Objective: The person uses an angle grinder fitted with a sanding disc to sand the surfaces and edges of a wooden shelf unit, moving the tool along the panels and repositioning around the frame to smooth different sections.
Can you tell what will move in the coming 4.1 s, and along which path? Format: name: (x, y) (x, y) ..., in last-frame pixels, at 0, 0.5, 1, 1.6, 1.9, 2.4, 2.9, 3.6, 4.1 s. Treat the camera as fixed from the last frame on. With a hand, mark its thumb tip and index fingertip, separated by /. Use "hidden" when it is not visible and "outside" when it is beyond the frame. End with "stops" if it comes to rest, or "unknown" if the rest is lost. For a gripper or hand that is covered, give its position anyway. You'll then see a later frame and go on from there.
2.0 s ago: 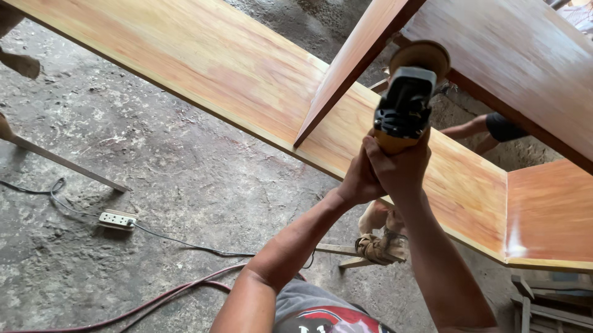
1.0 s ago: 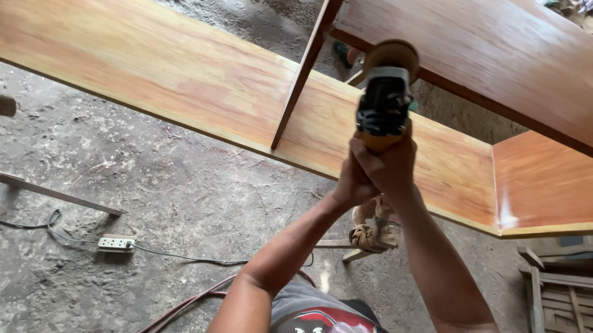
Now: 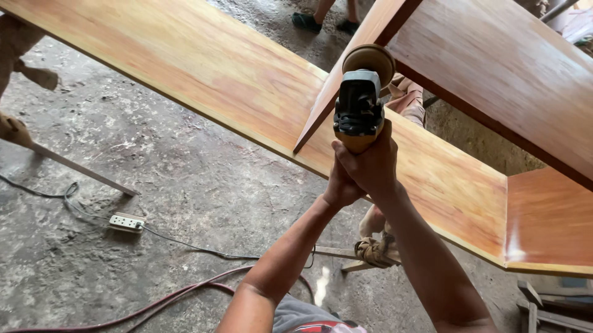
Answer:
yellow and black angle grinder with sanding disc: (359, 117) (427, 156) (492, 201) (552, 291) outside outside (576, 247) (451, 249) (460, 286)
left hand: (382, 180)/(367, 140) (424, 217)/(408, 163) (481, 245)/(474, 199) (504, 313)/(531, 276) (532, 292)/(571, 267) (546, 269)/outside (515, 254)/(562, 232) (399, 289)/(421, 241) outside/(430, 326)
right hand: (338, 143)/(370, 118) (394, 173)/(430, 153) (454, 211)/(476, 202) (525, 284)/(538, 281) (579, 280)/(584, 276) outside (557, 242)/(566, 232) (434, 254)/(435, 248) (447, 286)/(442, 277)

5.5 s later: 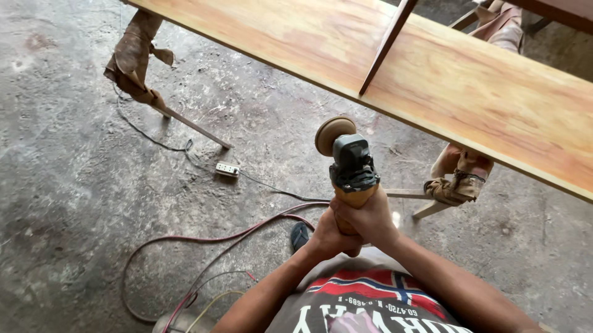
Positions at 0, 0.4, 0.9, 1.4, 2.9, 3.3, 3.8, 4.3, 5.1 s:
yellow and black angle grinder with sanding disc: (353, 180) (326, 166) (342, 156) (476, 102) (465, 106) (485, 135) (498, 140) (444, 128) (366, 103)
left hand: (363, 241)/(361, 214) (338, 224)/(337, 209) (346, 218)/(350, 187) (451, 176)/(447, 119) (411, 188)/(414, 109) (397, 220)/(424, 183) (407, 214)/(440, 207) (393, 210)/(409, 167) (287, 147)/(301, 149)
right hand: (335, 203)/(343, 189) (306, 189)/(318, 171) (321, 191)/(340, 159) (438, 140)/(434, 121) (424, 128)/(432, 105) (442, 145)/(458, 126) (470, 152)/(481, 131) (419, 141)/(422, 126) (327, 101)/(357, 87)

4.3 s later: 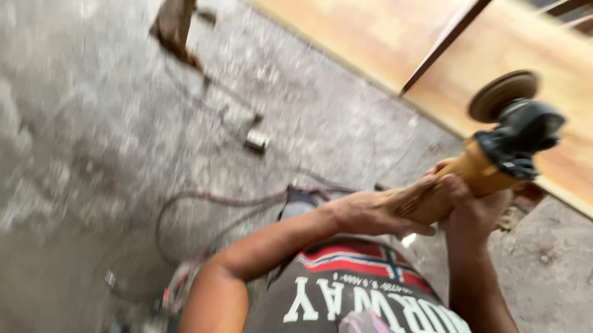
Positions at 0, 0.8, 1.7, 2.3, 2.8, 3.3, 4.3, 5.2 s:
yellow and black angle grinder with sanding disc: (486, 165) (397, 121) outside outside hidden hidden outside outside
left hand: (404, 237)/(432, 199) (306, 147)/(317, 157) outside outside unknown
right hand: (450, 174)/(461, 155) (352, 112)/(390, 102) outside outside unknown

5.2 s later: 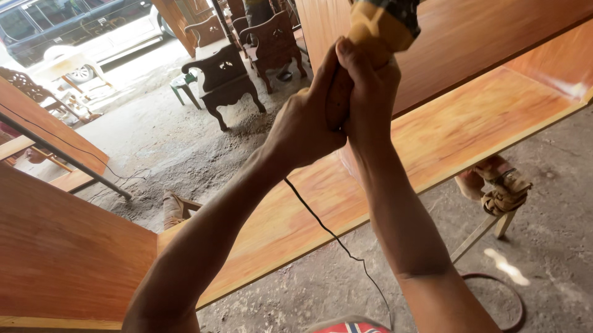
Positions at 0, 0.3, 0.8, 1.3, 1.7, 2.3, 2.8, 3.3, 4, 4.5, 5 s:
yellow and black angle grinder with sanding disc: (376, 31) (379, 87) (375, 146) (375, 173) (384, 176) (374, 178) (374, 125) (373, 199) (402, 246) (399, 248) (388, 250)
left hand: (343, 125)/(332, 40) (345, 155)/(343, 90) (340, 199)/(347, 148) (338, 214)/(351, 172) (347, 220)/(357, 176) (343, 223)/(350, 181) (340, 184)/(338, 130) (343, 236)/(352, 199) (372, 285)/(385, 249) (372, 287)/(383, 250) (323, 243)/(305, 217)
right hand: (347, 45)/(351, 65) (352, 96)/(355, 123) (353, 154)/(349, 151) (355, 181)/(351, 176) (361, 185)/(357, 181) (355, 188)/(351, 184) (348, 134)/(346, 139) (357, 206)/(350, 203) (391, 251)/(387, 247) (392, 254)/(384, 252) (399, 245)/(388, 238)

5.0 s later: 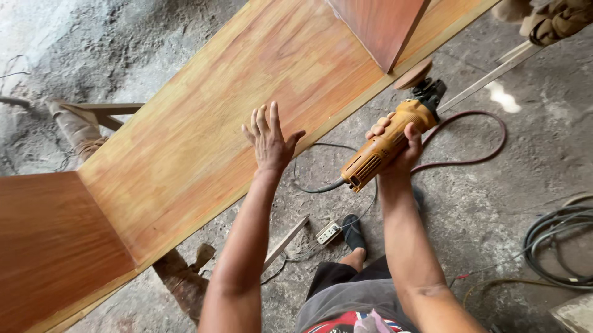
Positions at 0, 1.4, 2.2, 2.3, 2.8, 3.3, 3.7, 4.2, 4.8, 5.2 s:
yellow and black angle grinder with sanding disc: (397, 132) (388, 105) (376, 87) (375, 83) (372, 83) (374, 100) (398, 138) (385, 124) (386, 106) (429, 93)
left hand: (305, 133)/(273, 103) (295, 127)/(272, 110) (279, 130)/(265, 102) (272, 141)/(259, 105) (270, 127)/(262, 95) (282, 141)/(262, 96) (291, 150)/(267, 101) (293, 148)/(270, 102) (292, 147)/(269, 101) (290, 145)/(267, 97)
right hand: (413, 126)/(395, 114) (398, 98)/(384, 85) (366, 96)/(368, 71) (362, 88)/(359, 72) (357, 85)/(354, 73) (371, 96)/(366, 88) (412, 137)/(392, 126) (397, 116)/(380, 110) (395, 100)/(382, 92) (394, 108)/(413, 71)

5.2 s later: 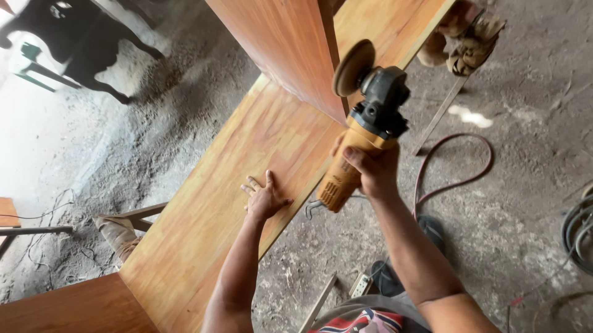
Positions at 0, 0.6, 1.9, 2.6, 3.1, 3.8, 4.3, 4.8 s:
yellow and black angle grinder with sanding disc: (367, 134) (360, 69) (429, 70) (371, 21) outside outside outside outside
left hand: (294, 203)/(267, 169) (323, 158)/(297, 145) (470, 96)/(421, 83) (420, 25)/(387, 26) outside outside outside outside
right hand: (346, 150)/(353, 123) (349, 98)/(352, 66) (420, 99)/(425, 67) (392, 43)/outside (408, 10)/outside outside outside outside

